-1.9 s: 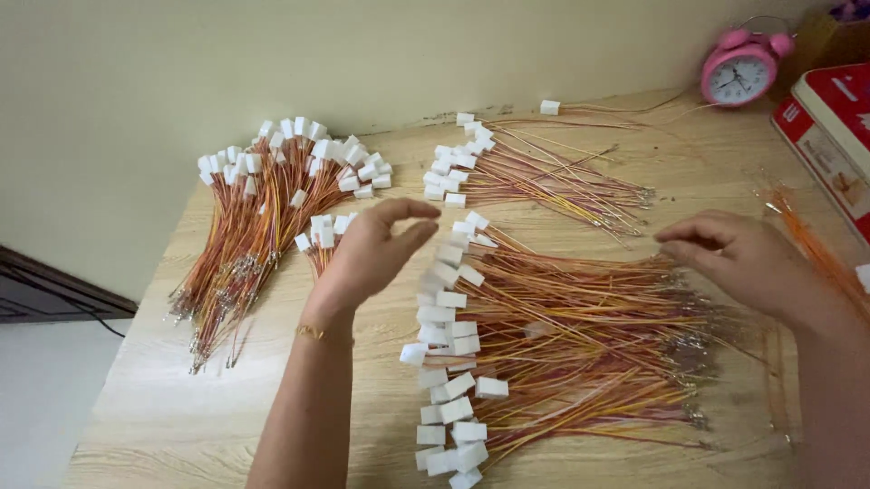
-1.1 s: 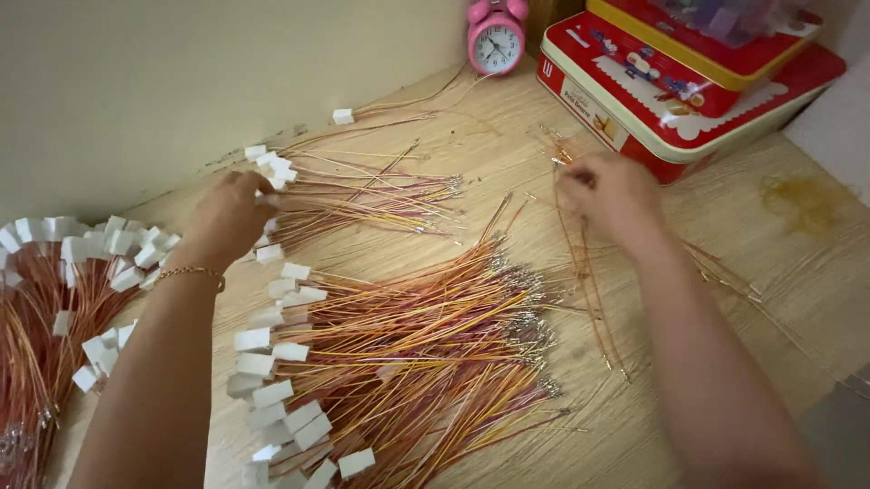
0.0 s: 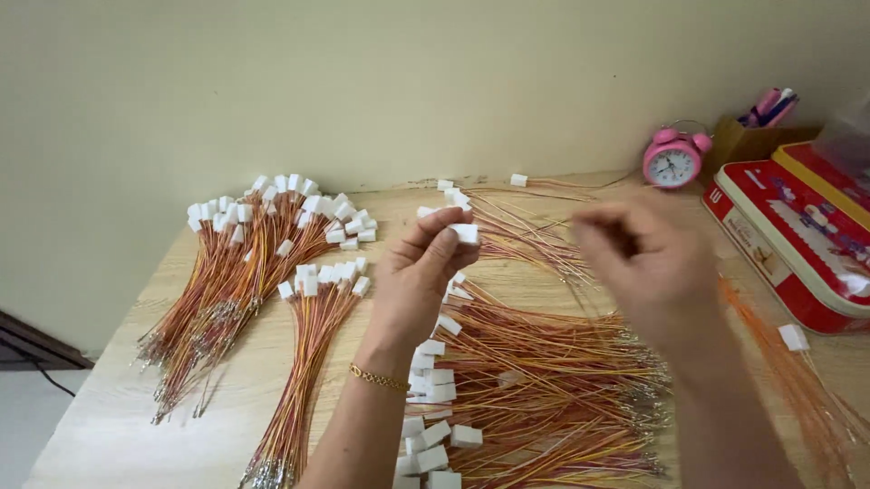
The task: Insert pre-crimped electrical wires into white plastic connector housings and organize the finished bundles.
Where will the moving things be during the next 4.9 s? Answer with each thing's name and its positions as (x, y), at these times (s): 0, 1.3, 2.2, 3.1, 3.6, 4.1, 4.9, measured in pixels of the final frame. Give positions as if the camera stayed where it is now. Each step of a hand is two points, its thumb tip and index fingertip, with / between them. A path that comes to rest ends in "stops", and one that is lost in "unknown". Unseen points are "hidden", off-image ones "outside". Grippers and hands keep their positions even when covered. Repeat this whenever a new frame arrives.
white connector housing with wires: (465, 235) (487, 248) (480, 251) hidden hidden hidden hidden
orange crimped wire: (565, 223) (510, 255) (511, 260) hidden hidden hidden hidden
left hand: (451, 232)/(460, 213) (470, 248)/(476, 229) (461, 251)/(465, 233) (438, 304)/(439, 287) (438, 304)/(434, 297) (438, 299)/(430, 301) (442, 281)/(433, 265)
right hand: (584, 229)/(583, 223) (522, 261)/(523, 257) (519, 275)/(527, 241) (653, 314)/(653, 307) (675, 307)/(679, 317) (716, 300)/(723, 306) (700, 296)/(712, 288)

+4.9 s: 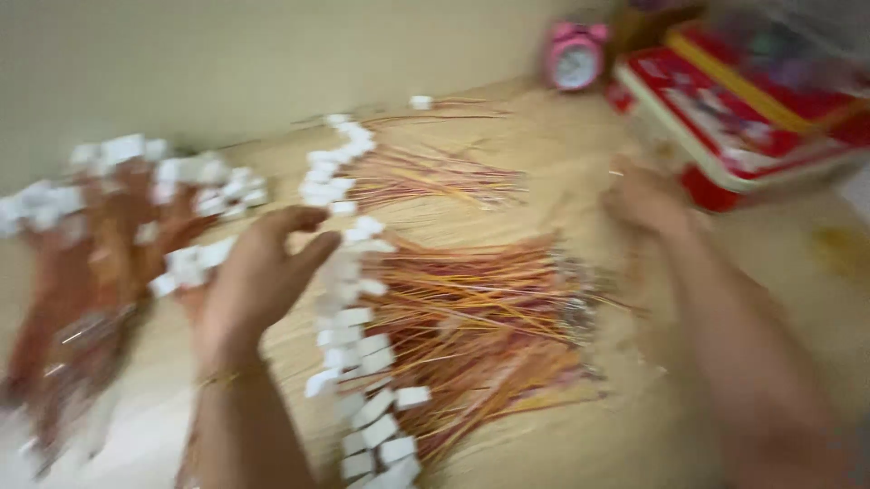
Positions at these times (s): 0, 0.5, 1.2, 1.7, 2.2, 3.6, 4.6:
white connector housing with wires: hidden (303, 183) (328, 192) (311, 11) (364, 178) (377, 185) (379, 198)
orange crimped wire: (618, 177) (593, 155) (513, 88) (519, 89) (409, 171) (413, 175) (405, 198)
left hand: (333, 239)/(322, 222) (298, 194)/(299, 178) (328, 213)/(328, 200) (325, 35)/outside (350, 189)/(355, 157) (352, 189)/(363, 162) (361, 202)/(366, 178)

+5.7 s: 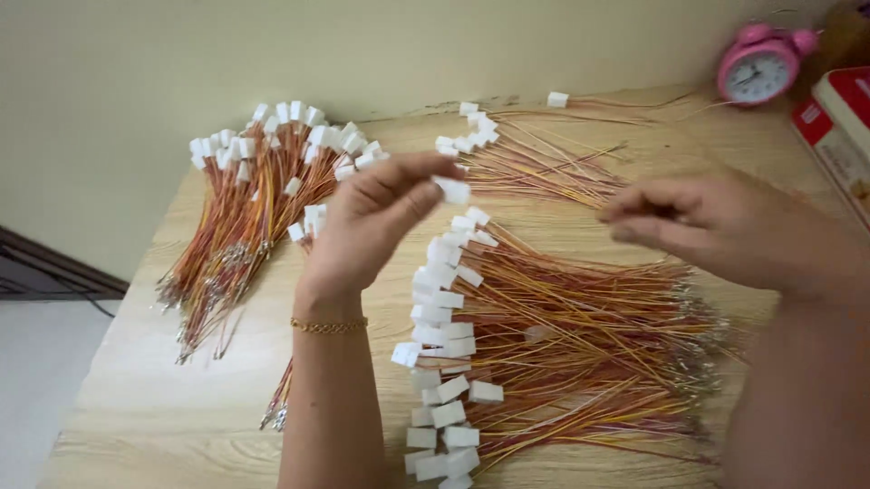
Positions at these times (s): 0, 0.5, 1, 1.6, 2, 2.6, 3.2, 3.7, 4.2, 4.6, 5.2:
white connector housing with wires: hidden hidden (453, 185) (454, 175) (444, 158) (414, 109) (523, 173) (522, 177) (523, 183) (526, 187) (531, 198)
orange crimped wire: hidden hidden hidden hidden hidden (812, 223) (615, 172) (562, 187) (572, 191) (575, 194) (562, 202)
left hand: (437, 191)/(452, 164) (425, 191)/(430, 178) (447, 192)/(452, 181) (453, 190)/(457, 169) (465, 93)/(464, 79) (402, 125)/(398, 87) (505, 181)/(517, 153) (506, 186)/(511, 154) (509, 191)/(521, 167) (510, 190)/(523, 167) (515, 199)/(526, 174)
right hand: (629, 231)/(613, 229) (681, 199)/(674, 184) (712, 201)/(710, 171) outside (811, 243)/(814, 247) (823, 222)/(822, 246) (640, 173)/(630, 162) (578, 195)/(573, 181) (594, 198)/(596, 189) (592, 199)/(599, 192) (579, 197)/(582, 192)

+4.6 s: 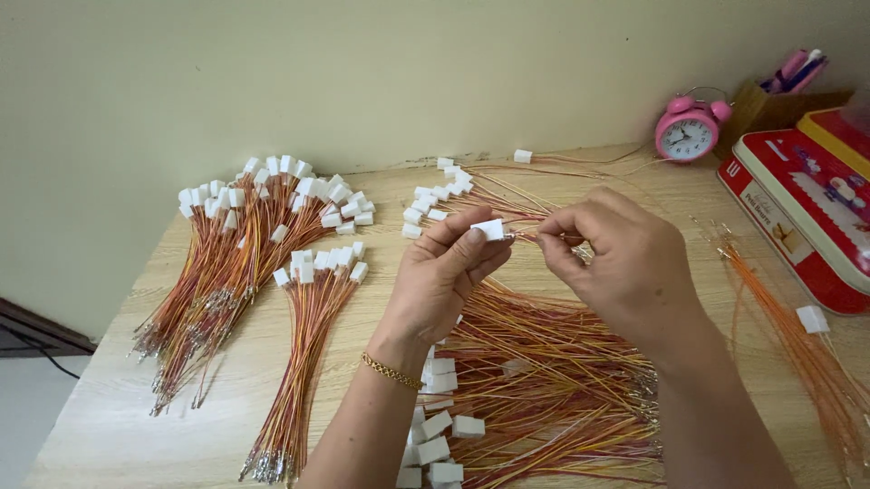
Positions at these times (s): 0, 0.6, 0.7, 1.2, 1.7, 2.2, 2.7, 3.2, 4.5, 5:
white connector housing with wires: (489, 231) (494, 241) (492, 240) (497, 244) (430, 273) hidden hidden hidden hidden hidden
orange crimped wire: (530, 236) (520, 244) (518, 244) (520, 249) (518, 285) hidden hidden hidden hidden hidden
white connector housing with wires: hidden hidden hidden hidden hidden (421, 218) (423, 215) (389, 118) (490, 225) (491, 228)
orange crimped wire: hidden hidden hidden hidden hidden hidden hidden (716, 265) (525, 232) (524, 236)
left hand: (475, 234)/(486, 214) (480, 242)/(489, 219) (477, 242)/(486, 220) (486, 245)/(493, 224) (423, 272)/(434, 262) (420, 221)/(422, 212) (428, 229)/(426, 212) (410, 105)/(408, 111) (472, 224)/(486, 192) (476, 225)/(492, 198)
right hand: (544, 241)/(549, 235) (534, 239)/(536, 235) (532, 245)/(534, 238) (529, 256)/(529, 252) (582, 279)/(578, 276) (640, 244)/(634, 218) (753, 254)/(757, 248) (720, 278)/(730, 300) (544, 238)/(547, 227) (543, 243)/(548, 238)

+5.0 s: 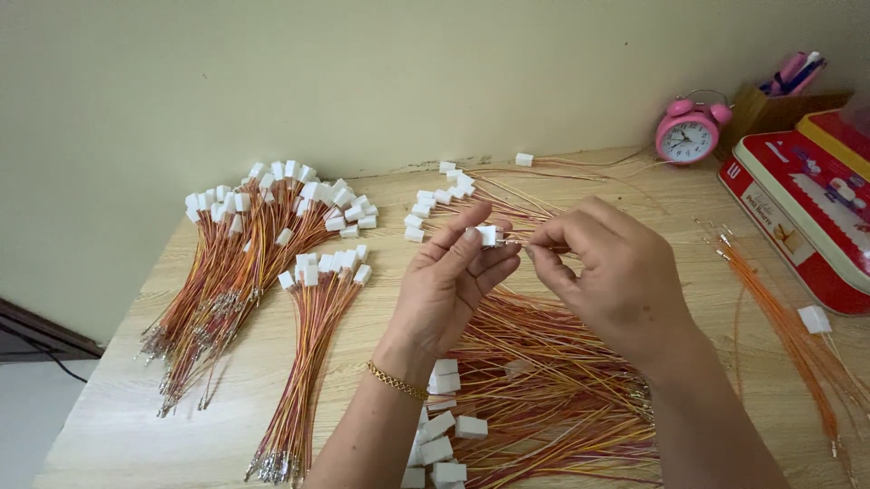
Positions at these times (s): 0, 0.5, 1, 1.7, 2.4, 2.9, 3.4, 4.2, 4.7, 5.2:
white connector housing with wires: (487, 235) (494, 246) (496, 251) (452, 282) hidden hidden hidden hidden hidden hidden
orange crimped wire: (519, 243) (516, 250) (517, 258) (535, 294) hidden hidden hidden hidden hidden hidden
white connector housing with wires: hidden hidden hidden hidden (406, 241) (408, 182) (420, 214) (475, 232) (480, 236) (489, 242)
orange crimped wire: hidden hidden hidden hidden hidden (726, 266) (728, 261) (538, 225) (521, 239) (522, 243)
left hand: (472, 233)/(488, 205) (484, 244)/(498, 219) (489, 251)/(502, 223) (447, 274)/(459, 261) (404, 246)/(407, 241) (397, 174)/(414, 169) (410, 220)/(414, 193) (460, 232)/(476, 211) (465, 236)/(479, 218) (473, 244)/(485, 226)
right hand: (538, 250)/(543, 245) (527, 251)/(530, 250) (523, 265)/(525, 258) (579, 288)/(574, 284) (659, 252)/(665, 236) (735, 274)/(740, 275) (738, 257)/(750, 280) (558, 231)/(559, 226) (542, 245)/(540, 244) (537, 249)/(539, 248)

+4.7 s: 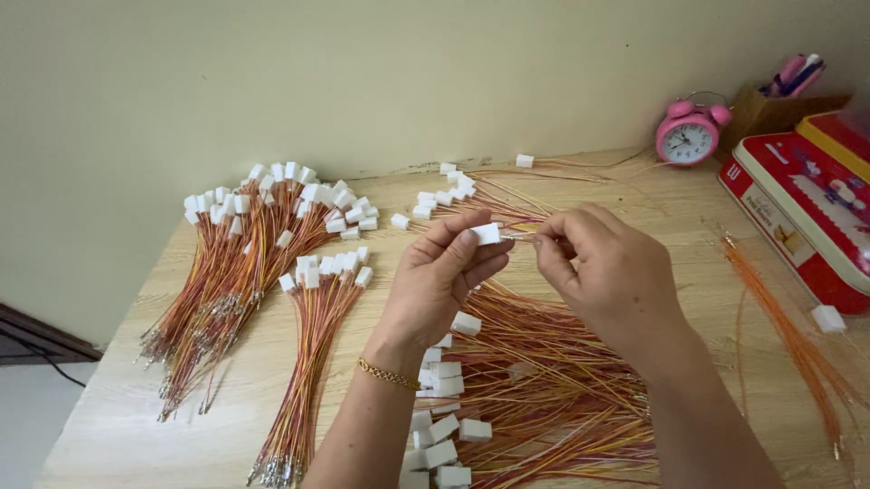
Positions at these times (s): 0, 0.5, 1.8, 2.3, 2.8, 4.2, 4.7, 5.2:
white connector housing with wires: (485, 235) (494, 240) (476, 244) (446, 286) hidden hidden hidden hidden
white connector housing with wires: (400, 220) (400, 220) (400, 220) (400, 220) (392, 229) (465, 219) (482, 237) (479, 235)
orange crimped wire: hidden hidden hidden hidden hidden (733, 133) (520, 233) (520, 235)
left hand: (470, 235)/(484, 217) (478, 242)/(490, 224) (460, 245)/(469, 226) (420, 278)/(434, 266) (379, 245)/(388, 221) (454, 223)/(467, 202) (467, 237)/(480, 219) (462, 236)/(476, 219)
right hand: (548, 243)/(546, 242) (543, 247)/(545, 247) (518, 273)/(526, 225) (619, 273)/(619, 269) (765, 257)/(766, 253) (760, 142)/(764, 134) (537, 244)/(530, 232) (541, 248)/(540, 237)

